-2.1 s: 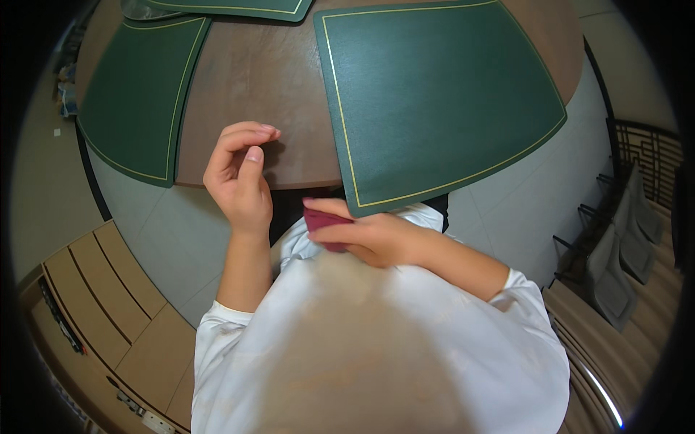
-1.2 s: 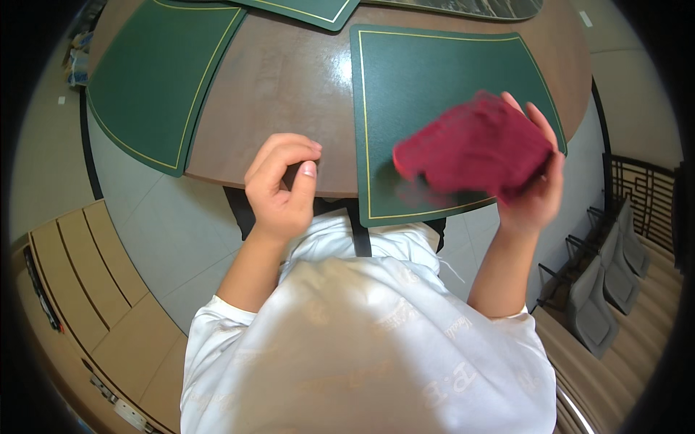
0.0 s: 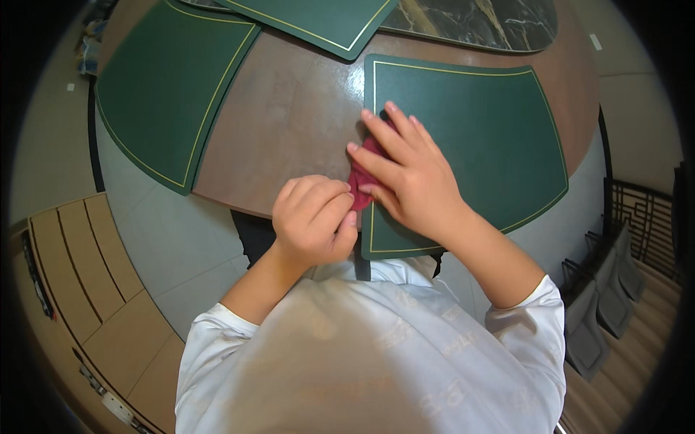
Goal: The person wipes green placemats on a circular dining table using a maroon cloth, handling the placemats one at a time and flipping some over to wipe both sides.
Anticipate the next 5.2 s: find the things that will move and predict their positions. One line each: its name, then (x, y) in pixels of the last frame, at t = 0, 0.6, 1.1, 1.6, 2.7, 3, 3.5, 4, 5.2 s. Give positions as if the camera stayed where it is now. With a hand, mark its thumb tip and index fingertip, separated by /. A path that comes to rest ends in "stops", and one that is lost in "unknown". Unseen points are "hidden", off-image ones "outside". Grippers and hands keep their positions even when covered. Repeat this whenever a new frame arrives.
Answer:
maroon cloth: (368, 168) (370, 64) (369, 52) (389, 44) (501, 62) (527, 63) (524, 79) (391, 114) (550, 124)
left hand: (347, 211)/(348, 197) (366, 220)/(387, 176) (364, 217)/(384, 171) (363, 218)/(382, 171) (358, 223)/(375, 175) (358, 219)/(375, 175) (365, 212)/(378, 171) (374, 213)/(359, 153) (377, 226)/(364, 169)
right hand: (367, 186)/(355, 151) (358, 71)/(376, 46) (360, 56)/(391, 40) (384, 47)/(414, 39) (496, 56)/(518, 62) (526, 61)/(542, 74) (524, 81)/(529, 77) (386, 136)/(391, 108) (545, 130)/(551, 121)

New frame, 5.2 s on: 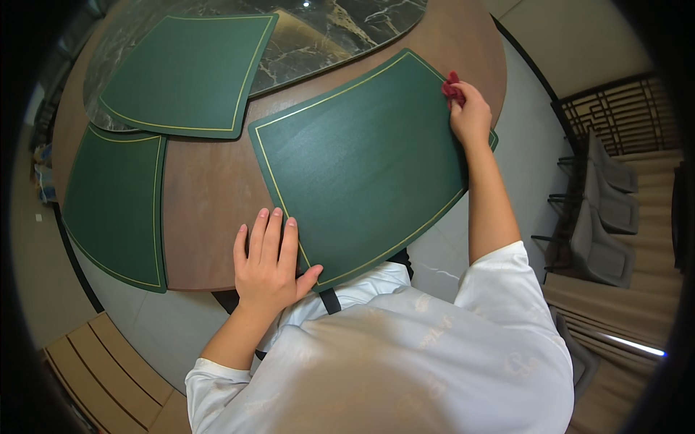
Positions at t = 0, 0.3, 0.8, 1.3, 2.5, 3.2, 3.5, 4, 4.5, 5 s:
maroon cloth: (453, 90) (319, 196) (302, 238) (481, 131) (343, 239) (271, 255) (260, 263) (229, 273) (360, 282) (568, 259)
green placemat with gold border: (369, 165) (369, 165) (369, 165) (369, 165) (351, 172) (332, 185) (329, 183) (329, 183) (329, 183) (371, 127)
left hand: (319, 262)/(288, 220) (309, 272)/(277, 223) (292, 270)/(270, 232) (293, 257)/(276, 230) (251, 256)/(251, 234) (219, 275)/(200, 241) (216, 293)/(201, 270) (208, 293)/(192, 272) (306, 292)/(285, 250) (286, 219)/(288, 186)
right hand: (450, 98)/(452, 86) (338, 223)/(329, 212) (320, 260)/(315, 247) (481, 133)/(483, 123) (336, 269)/(325, 256) (275, 287)/(263, 274) (271, 289)/(251, 273) (241, 305)/(229, 296) (379, 292)/(369, 271) (590, 255)/(593, 227)

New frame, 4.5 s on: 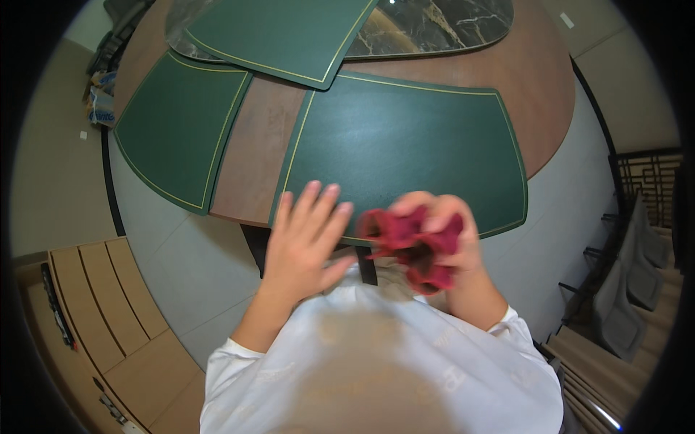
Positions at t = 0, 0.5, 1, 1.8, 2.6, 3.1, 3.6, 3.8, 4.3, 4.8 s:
maroon cloth: (415, 244) (599, 288) (566, 291) (505, 236) (532, 76) (484, 61) (462, 76) (443, 87) (339, 128) (335, 127)
green placemat with gold border: (402, 152) (452, 109) (442, 157) (447, 194) (438, 167) (441, 160) stops
left hand: (348, 254)/(342, 204) (362, 164)/(369, 137) (428, 314)/(444, 288) (358, 275)/(400, 226) (381, 209)/(378, 164) (390, 209)/(389, 167) (391, 209)/(389, 165) (384, 197)/(374, 161) (365, 198)/(362, 185) (385, 230)/(380, 202)
right hand: (429, 260)/(427, 234) (618, 291)/(627, 261) (584, 305)/(593, 290) (523, 235)/(521, 217) (535, 89)/(538, 69) (474, 67)/(480, 57) (455, 87)/(458, 70) (437, 102)/(439, 80) (337, 160)/(327, 134) (329, 159)/(323, 131)

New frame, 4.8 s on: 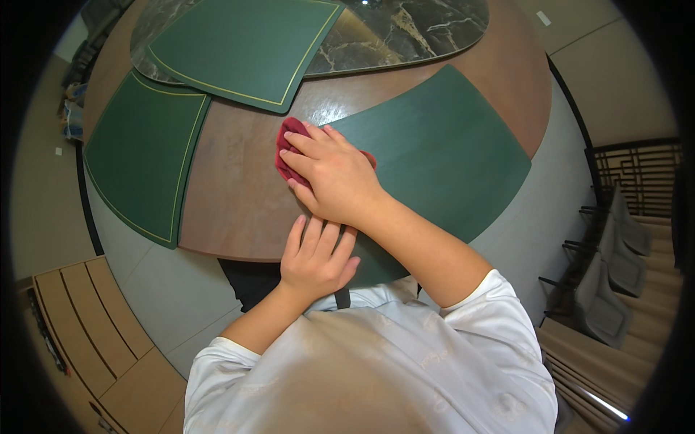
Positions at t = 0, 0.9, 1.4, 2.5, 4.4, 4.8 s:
maroon cloth: (298, 150) (475, 82) (321, 188) (362, 224) (381, 131) (418, 160)
left hand: (353, 253)/(347, 225) (357, 250)/(354, 220) (352, 256)/(348, 252) (347, 260)/(351, 260) (343, 238)/(328, 198) (335, 239)/(322, 207)
right hand: (293, 184)/(286, 155) (467, 87)/(470, 79) (336, 216)/(317, 196) (361, 251)/(351, 230) (374, 164)/(376, 139) (411, 183)/(416, 161)

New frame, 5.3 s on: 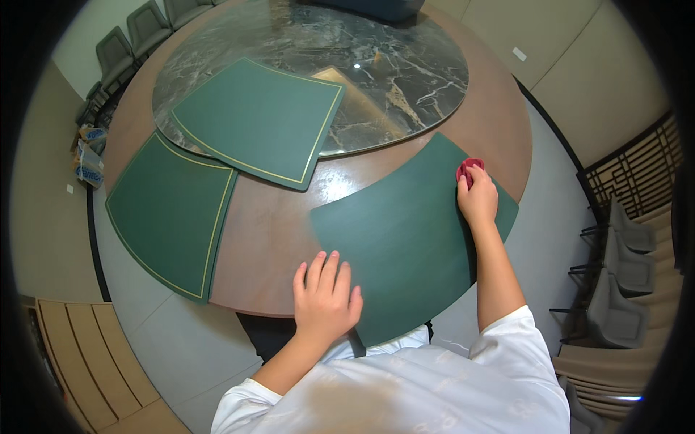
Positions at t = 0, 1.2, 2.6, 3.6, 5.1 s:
maroon cloth: (469, 171) (372, 271) (451, 138) (352, 232) (419, 165)
green placemat with gold border: (415, 237) (420, 225) (372, 203) stops
left hand: (352, 290)/(344, 267) (344, 211)/(321, 215) (358, 309)/(339, 271) (360, 311)/(339, 288) (390, 361)/(399, 354)
right hand: (462, 177)/(468, 169) (367, 291)/(367, 273) (444, 146)/(446, 133) (351, 267)/(344, 242) (403, 186)/(403, 171)

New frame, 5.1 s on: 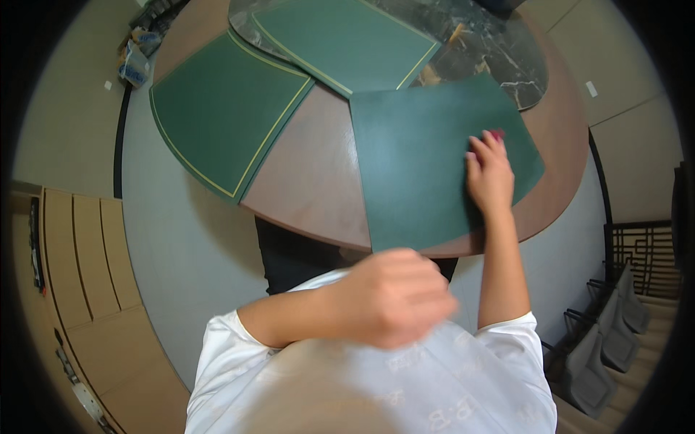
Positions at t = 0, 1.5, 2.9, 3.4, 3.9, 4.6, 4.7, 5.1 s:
maroon cloth: (492, 141) (390, 238) (391, 243) (443, 217) (462, 172) (515, 166) (487, 186) (532, 161)
left hand: (429, 314)/(444, 307) (422, 395)/(451, 389) (395, 324)/(413, 308) (354, 199)/(370, 186) (365, 224)/(365, 195) (383, 263)/(398, 209) (379, 263)/(394, 211) (370, 262)/(387, 213)
right hand: (472, 154)/(475, 141) (402, 245)/(389, 227) (375, 258)/(380, 258) (437, 231)/(440, 221) (454, 189)/(460, 182) (509, 173)/(510, 164) (478, 203)/(480, 190) (529, 169)/(529, 162)

